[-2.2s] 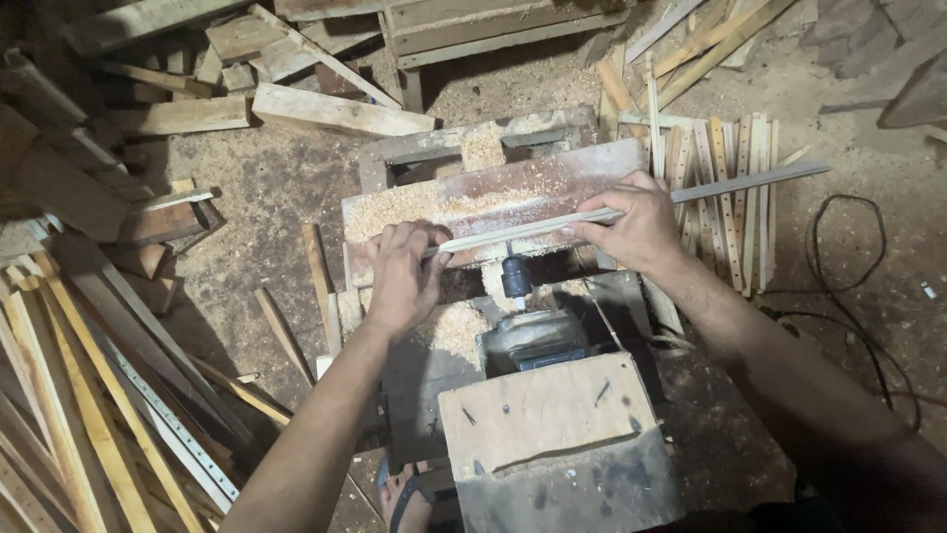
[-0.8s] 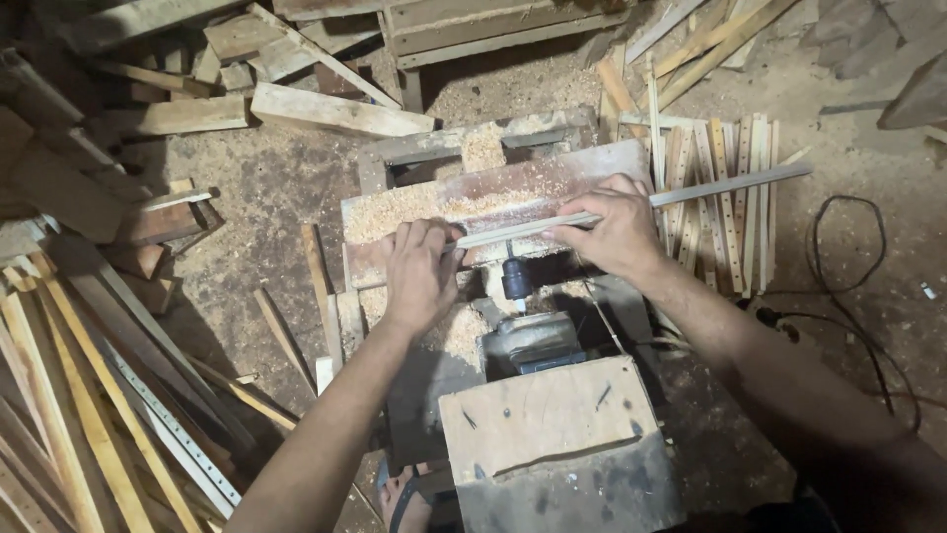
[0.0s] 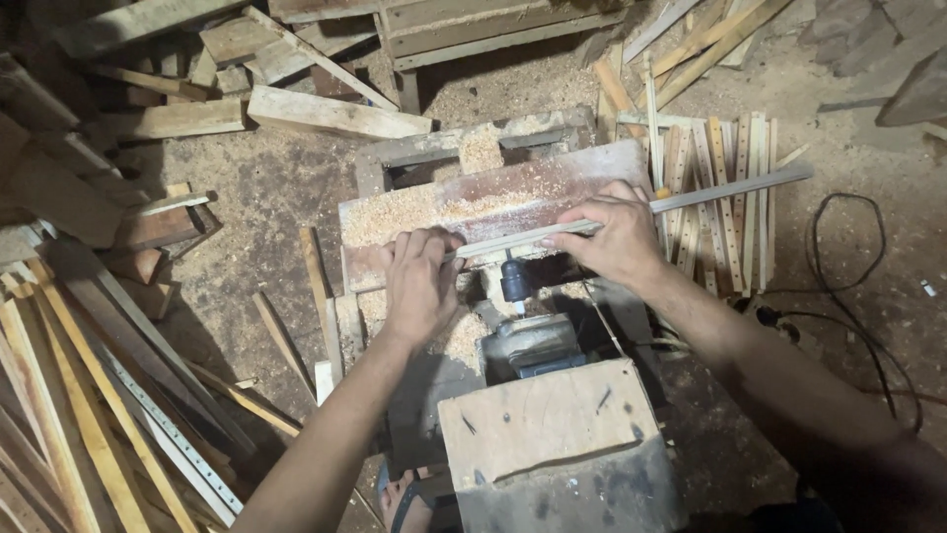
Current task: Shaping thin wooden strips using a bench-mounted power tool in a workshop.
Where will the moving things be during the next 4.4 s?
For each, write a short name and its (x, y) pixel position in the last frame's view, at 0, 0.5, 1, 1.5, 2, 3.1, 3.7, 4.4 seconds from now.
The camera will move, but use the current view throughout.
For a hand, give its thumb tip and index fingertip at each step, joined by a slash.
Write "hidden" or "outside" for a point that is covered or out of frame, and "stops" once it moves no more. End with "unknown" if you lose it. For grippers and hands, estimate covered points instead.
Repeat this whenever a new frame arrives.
long thin pale wooden strip: (599, 221) (581, 210) (579, 219) (580, 222) (576, 212) (556, 225) (544, 218) (536, 228)
left hand: (458, 263)/(455, 256) (451, 254)/(442, 238) (446, 259)/(441, 251) (447, 262)/(442, 254) (448, 244)/(443, 236) (450, 261)/(445, 253) (445, 248)/(440, 238) (454, 259)/(449, 251)
right hand: (553, 242)/(565, 226) (566, 225)/(576, 208) (561, 233)/(573, 217) (564, 234)/(575, 218) (564, 225)/(574, 206) (567, 233)/(576, 217) (568, 228)/(577, 204) (562, 232)/(573, 214)

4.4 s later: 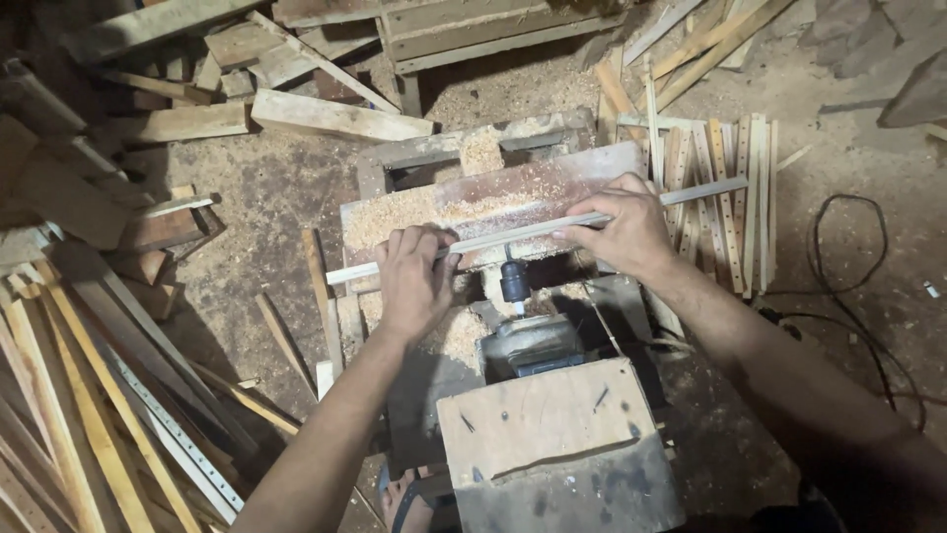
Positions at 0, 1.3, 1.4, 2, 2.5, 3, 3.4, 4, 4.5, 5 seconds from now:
long thin pale wooden strip: (536, 230) (516, 230) (515, 233) (516, 237) (502, 224) (495, 237) (496, 239) (489, 227) (476, 240) (476, 244)

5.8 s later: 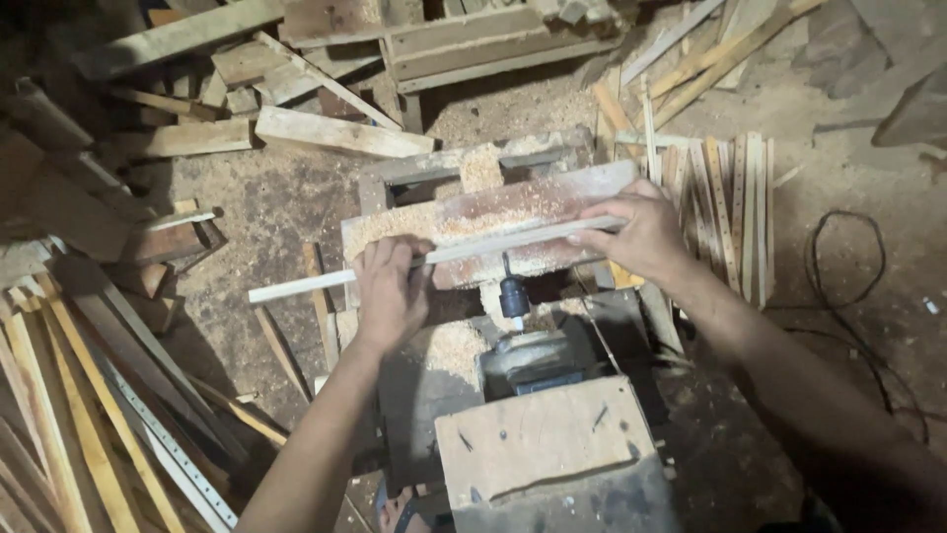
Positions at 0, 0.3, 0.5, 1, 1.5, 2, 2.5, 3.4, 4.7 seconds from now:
long thin pale wooden strip: (460, 252) (458, 260) (458, 262) (458, 266) (457, 253) (435, 255) (438, 267) (429, 260) (416, 278)
left hand: (434, 268)/(431, 258) (447, 275)/(441, 267) (446, 276)/(440, 268) (446, 281)/(440, 272) (449, 266)/(441, 260) (454, 265)/(446, 256) (459, 273)/(451, 265) (457, 264)/(451, 255) (457, 278)/(450, 274)
right hand: (579, 241)/(585, 217) (579, 246)/(586, 226) (578, 246)/(586, 228) (579, 250)/(586, 233) (583, 242)/(588, 224) (578, 243)/(583, 223) (580, 247)/(585, 229) (581, 241)/(586, 220) (572, 252)/(576, 236)

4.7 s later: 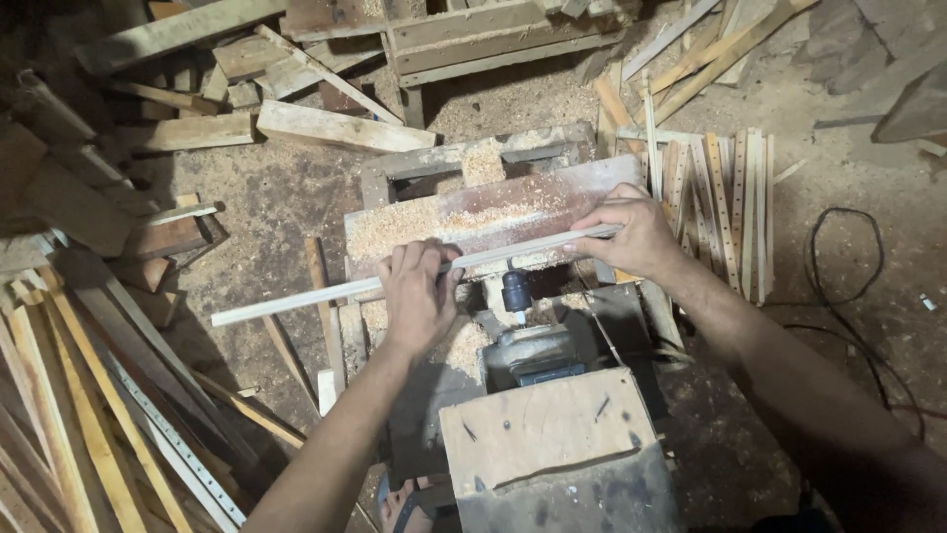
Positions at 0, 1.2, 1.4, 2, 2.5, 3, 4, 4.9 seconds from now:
long thin pale wooden strip: (419, 272) (403, 271) (404, 271) (402, 278) (381, 270) (383, 276) (373, 264) (363, 281)
left hand: (459, 273)/(453, 268) (457, 271)/(451, 264) (456, 272)/(450, 265) (457, 278)/(451, 270) (468, 262)/(462, 254) (469, 267)/(461, 261) (462, 250)/(460, 245) (467, 265)/(462, 261)
right hand: (573, 247)/(578, 231) (566, 245)/(570, 228) (567, 247)/(571, 230) (566, 250)/(568, 235) (547, 248)/(551, 230) (551, 252)/(552, 234) (548, 240)/(548, 220) (548, 250)/(549, 235)

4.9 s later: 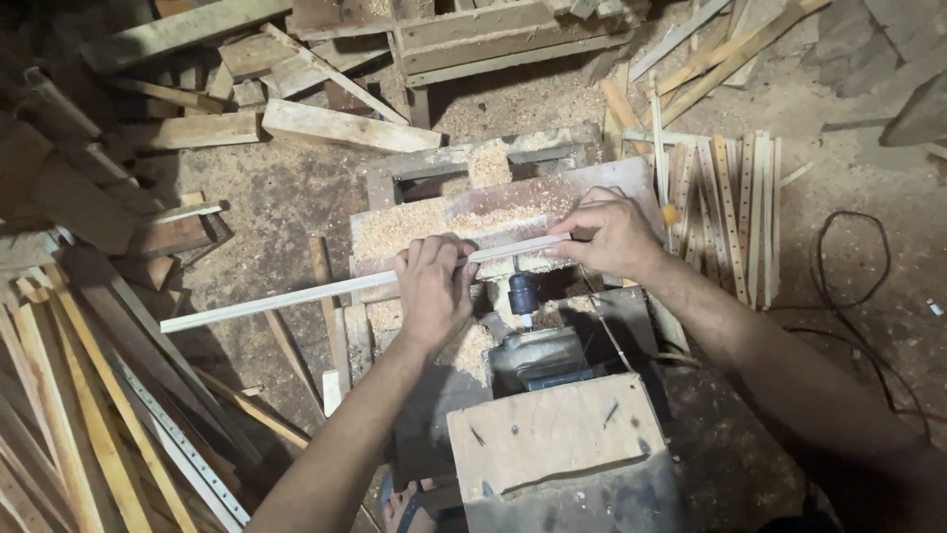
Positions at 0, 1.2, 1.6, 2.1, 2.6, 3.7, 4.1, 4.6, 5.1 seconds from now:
long thin pale wooden strip: (368, 281) (354, 276) (350, 281) (349, 283) (349, 286) (330, 285) (330, 287) (331, 292) (365, 262)
left hand: (473, 266)/(468, 262) (461, 263)/(454, 253) (472, 266)/(465, 258) (470, 269)/(465, 262) (470, 271)/(465, 265) (467, 268)/(462, 259) (469, 269)/(464, 262) (470, 273)/(465, 267) (418, 259)/(422, 245)
right hand: (554, 251)/(555, 236) (549, 244)/(548, 225) (542, 251)/(545, 235) (545, 253)/(548, 238) (543, 256)/(548, 241) (537, 251)/(536, 240) (538, 253)/(538, 243) (535, 258)/(538, 246) (572, 224)/(568, 205)

